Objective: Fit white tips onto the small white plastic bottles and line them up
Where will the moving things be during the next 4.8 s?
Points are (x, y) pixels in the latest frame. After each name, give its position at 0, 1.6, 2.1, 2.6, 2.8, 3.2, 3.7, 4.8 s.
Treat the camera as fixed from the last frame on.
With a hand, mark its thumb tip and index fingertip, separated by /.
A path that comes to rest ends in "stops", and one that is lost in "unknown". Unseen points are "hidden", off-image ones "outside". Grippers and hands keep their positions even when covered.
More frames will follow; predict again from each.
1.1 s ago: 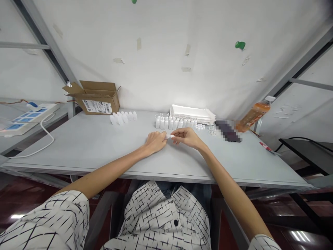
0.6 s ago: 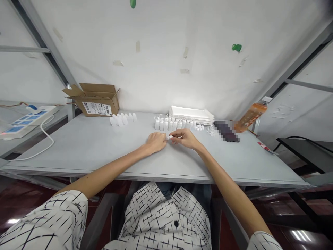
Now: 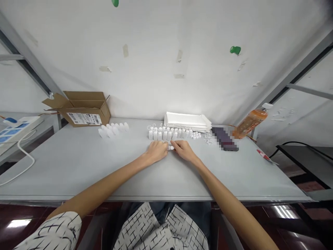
small white bottle tip: (172, 147) (166, 146) (167, 148) (166, 148) (165, 150) (168, 148) (167, 146) hidden
right hand: (171, 140)/(176, 151) (165, 144)/(170, 150) (165, 145)/(170, 151) (164, 146)/(169, 152) (164, 147)/(169, 153) (165, 150)/(169, 150) (168, 144)/(173, 154) (168, 147)/(171, 156)

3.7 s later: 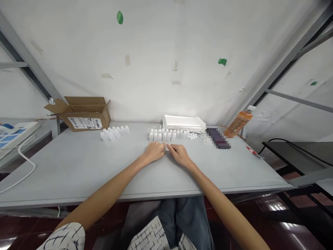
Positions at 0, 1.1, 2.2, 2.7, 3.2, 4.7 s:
small white plastic bottle: (165, 147) (165, 150) (158, 143) (160, 144) (163, 145) (167, 151)
small white bottle tip: (168, 147) hidden (166, 149) (166, 150) (175, 147) (172, 150)
left hand: (163, 150)/(162, 152) (162, 153)/(163, 153) (170, 141)/(160, 147) (172, 143)/(163, 149) (168, 142)/(166, 149) (173, 151)/(170, 156)
right hand: (168, 145)/(173, 154) (169, 148)/(172, 156) (166, 152)/(167, 149) (167, 151)/(165, 153) (175, 143)/(176, 146) (173, 147)/(174, 149)

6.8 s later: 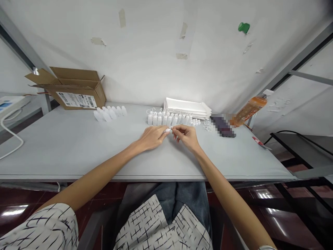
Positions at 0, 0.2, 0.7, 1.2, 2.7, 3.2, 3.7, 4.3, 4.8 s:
small white plastic bottle: (166, 131) (166, 133) (166, 131) (183, 123) (184, 122) stops
small white bottle tip: (170, 130) (170, 131) (170, 129) (189, 119) hidden hidden hidden hidden hidden
bunch of small white plastic bottles: (110, 113) (110, 113) (110, 113) (110, 113) (110, 113) (110, 113) (110, 113) (105, 112) (127, 131)
left hand: (168, 132)/(167, 134) (168, 134)/(166, 136) (168, 131)/(166, 135) (172, 135)/(170, 134) (107, 95)/(110, 102) (101, 100)/(97, 99) (102, 104)/(99, 100) (118, 113)/(113, 109) (137, 133)/(133, 123)
right hand: (173, 130)/(172, 132) (171, 131)/(171, 134) (171, 130)/(171, 130) (189, 118)/(189, 120) (189, 117)/(187, 116) (194, 117)/(192, 118) (141, 125)/(141, 112) (110, 122)/(109, 108) (132, 136)/(128, 123)

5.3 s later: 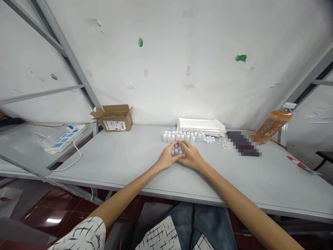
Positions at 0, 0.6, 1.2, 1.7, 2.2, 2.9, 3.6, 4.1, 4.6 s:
small white plastic bottle: hidden hidden (194, 160) (194, 164) (197, 159) (168, 132) (166, 136) (168, 139) (176, 143)
small white bottle tip: hidden hidden hidden hidden hidden hidden (233, 141) (217, 126) (200, 133)
left hand: (184, 155)/(181, 144) (185, 159)/(182, 140) (178, 142)/(181, 139) (179, 146)/(180, 140) (189, 155)/(191, 151) (170, 132)/(171, 128) (169, 137)/(169, 134) (171, 138)/(172, 136) (178, 144)/(180, 140)
right hand: (177, 155)/(175, 144) (179, 155)/(182, 144) (197, 141)/(190, 143) (195, 167)/(200, 164) (198, 162)/(198, 160) (232, 129)/(233, 131) (231, 139)/(232, 137) (216, 126)/(218, 125) (202, 132)/(202, 131)

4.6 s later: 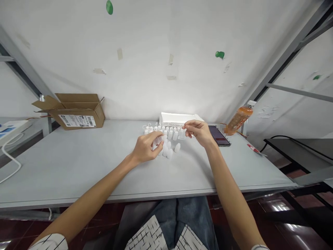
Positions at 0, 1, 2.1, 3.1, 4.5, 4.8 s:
small white bottle tip: (184, 128) (167, 137) (164, 135) (165, 136) stops
left hand: (161, 141)/(163, 137) (162, 142)/(164, 139) (160, 134)/(164, 133) stops
right hand: (185, 127)/(185, 126) (169, 138)/(168, 137) (163, 137)/(162, 141) (168, 138)/(163, 138) (166, 139)/(165, 142) (165, 141)/(165, 143)

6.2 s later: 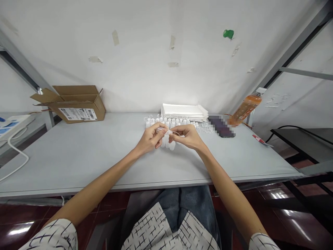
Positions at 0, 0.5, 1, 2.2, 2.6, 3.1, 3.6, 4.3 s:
left hand: (168, 129)/(167, 132) (167, 127)/(165, 132) (166, 125)/(162, 135) (170, 136)/(171, 134) (168, 132)/(168, 134) (169, 132)/(168, 135) (168, 134)/(167, 137) (167, 137)/(167, 136)
right hand: (168, 136)/(169, 139) (167, 135)/(167, 138) (167, 134)/(166, 138) (171, 135)/(172, 142) (168, 136)/(169, 136) (167, 135)/(163, 128) stops

